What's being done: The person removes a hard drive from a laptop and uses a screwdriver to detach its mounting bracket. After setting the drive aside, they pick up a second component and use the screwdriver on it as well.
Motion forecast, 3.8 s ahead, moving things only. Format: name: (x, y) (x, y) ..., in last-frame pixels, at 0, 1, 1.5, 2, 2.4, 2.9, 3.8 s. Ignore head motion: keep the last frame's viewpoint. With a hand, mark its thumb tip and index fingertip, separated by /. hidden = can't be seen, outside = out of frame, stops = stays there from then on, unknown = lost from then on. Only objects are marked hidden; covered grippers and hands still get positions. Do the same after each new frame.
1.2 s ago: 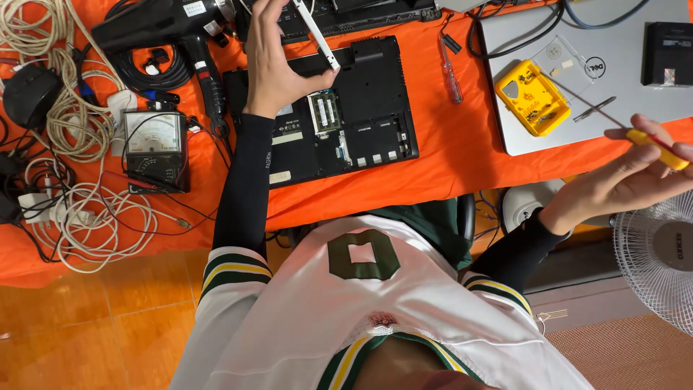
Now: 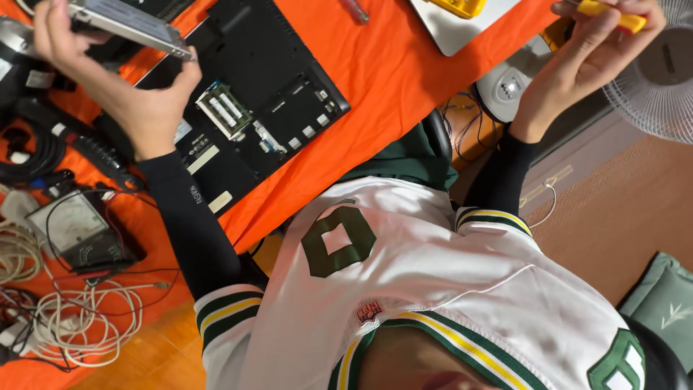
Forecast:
hard drive with silver mounting bracket: (130, 25) (138, 35) (148, 41) (151, 43) (154, 43) (156, 47) (157, 49)
left hand: (184, 62)/(71, 16) (183, 73)/(82, 19) (185, 78)/(91, 26) (186, 82)/(98, 32) (190, 83)/(105, 37) (190, 82)/(104, 34) (188, 85)/(108, 41)
right hand: (610, 18)/(617, 6) (571, 8)/outside (571, 11)/outside (570, 13)/outside (572, 9)/outside (568, 8)/outside (565, 13)/outside

